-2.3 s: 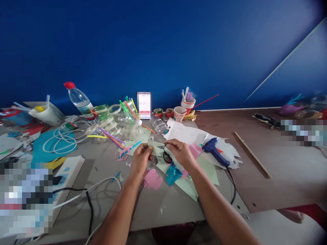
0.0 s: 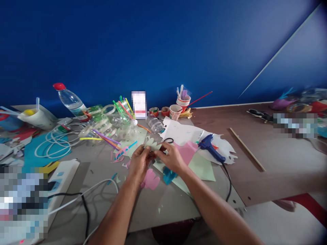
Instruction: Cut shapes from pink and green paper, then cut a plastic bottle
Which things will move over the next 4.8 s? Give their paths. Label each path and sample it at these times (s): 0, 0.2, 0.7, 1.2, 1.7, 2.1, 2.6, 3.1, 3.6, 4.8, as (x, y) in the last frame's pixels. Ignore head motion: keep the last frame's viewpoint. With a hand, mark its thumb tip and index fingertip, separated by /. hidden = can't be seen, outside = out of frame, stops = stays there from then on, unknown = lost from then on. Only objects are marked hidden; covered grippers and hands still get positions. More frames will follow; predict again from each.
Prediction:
jagged light green paper piece: (153, 145) (155, 144) (156, 145) (158, 146) (147, 179) stops
left hand: (152, 146)/(151, 147) (154, 147)/(153, 148) (155, 149)/(154, 154) (140, 142)/(139, 145) (130, 141)/(129, 145) (131, 141)/(131, 145) (133, 141)/(133, 145) (132, 141)/(132, 145) (131, 141)/(131, 145) (148, 149)/(153, 147)
right hand: (156, 151)/(156, 152) (160, 147)/(162, 151) (161, 146)/(162, 150) (162, 146)/(166, 151) (153, 176)/(156, 176) (150, 182)/(148, 171) (149, 177)/(148, 175) (144, 169)/(144, 158) (151, 163)/(146, 161) (161, 172)/(158, 174)

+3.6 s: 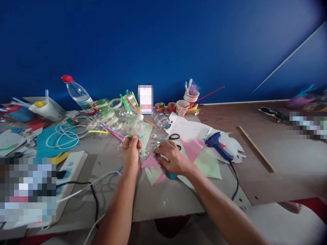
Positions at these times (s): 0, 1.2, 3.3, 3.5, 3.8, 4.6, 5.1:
jagged light green paper piece: (153, 175) (153, 175) hidden outside (150, 161) (149, 158) (151, 156)
left hand: (138, 135)/(137, 139) (154, 144)/(158, 142) (145, 140)/(149, 138) (145, 140)/(149, 138) (139, 139)/(143, 137) (129, 134)/(129, 133) (153, 182)/(155, 166)
right hand: (157, 158)/(152, 156) (168, 167)/(165, 168) (176, 244)/(165, 238) outside (154, 160)/(151, 157) (154, 154)/(147, 155) (157, 154)/(148, 154)

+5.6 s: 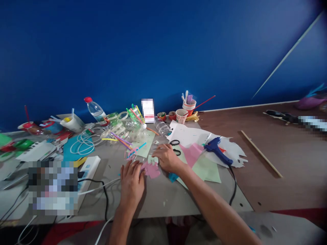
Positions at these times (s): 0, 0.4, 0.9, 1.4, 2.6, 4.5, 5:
jagged light green paper piece: (153, 160) (153, 160) (153, 160) (151, 162) (153, 163) (149, 167) (150, 168)
left hand: (141, 171)/(143, 164) (132, 172)/(134, 163) (132, 180)/(135, 174) (131, 169)/(132, 164) (146, 169)/(150, 160) (145, 174)/(144, 164) (146, 175)/(144, 163)
right hand: (159, 158)/(151, 159) (159, 155)/(151, 154) (158, 156)/(150, 156) (154, 165)/(148, 165) (161, 150)/(155, 150) (153, 162)/(147, 158) (153, 161)/(148, 158)

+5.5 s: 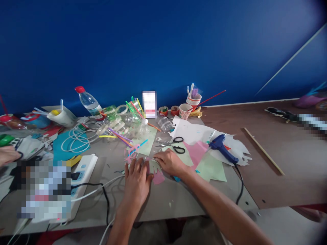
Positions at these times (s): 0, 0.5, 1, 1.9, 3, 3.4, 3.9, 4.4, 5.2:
black-handled scissors: (172, 144) (172, 144) (172, 144) (173, 145) (167, 153) (171, 145) (161, 152) stops
jagged light green paper piece: (154, 166) (156, 165) (156, 158) (148, 138) (156, 145) (152, 141) (144, 145) (149, 144) (149, 144)
left hand: (147, 173)/(148, 162) (150, 167)/(153, 158) (155, 156)/(153, 157) (150, 139)/(146, 142) (156, 142)/(155, 142) (151, 139)/(148, 142) (143, 139)/(142, 144) (150, 140)/(147, 143) (151, 140)/(147, 143)
right hand: (156, 159)/(152, 160) (158, 158)/(151, 153) (163, 152)/(158, 146) (179, 148)/(172, 143) (164, 154)/(160, 149) (167, 149)/(164, 142) (164, 161)/(159, 154) (164, 159)/(159, 155) (164, 158)/(159, 153)

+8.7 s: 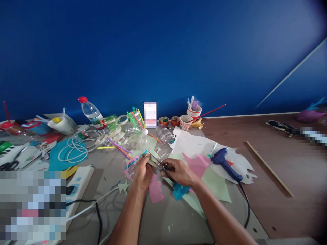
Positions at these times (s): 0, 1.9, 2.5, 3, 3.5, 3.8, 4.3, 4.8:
jagged light green paper piece: (152, 161) (154, 157) (158, 157) (148, 149) (144, 151) (142, 148) stops
left hand: (151, 154)/(149, 157) (155, 156)/(152, 157) (158, 157)/(154, 161) (149, 154)/(148, 156) (145, 154)/(146, 155) (145, 152)/(145, 154) (143, 152)/(140, 148) (140, 152)/(140, 152)
right hand: (164, 173)/(161, 169) (162, 169)/(160, 166) (164, 163)/(162, 162) (169, 165)/(161, 163) (164, 168)/(162, 164) (166, 170)/(162, 163) (165, 173)/(162, 168) (166, 172)/(162, 168)

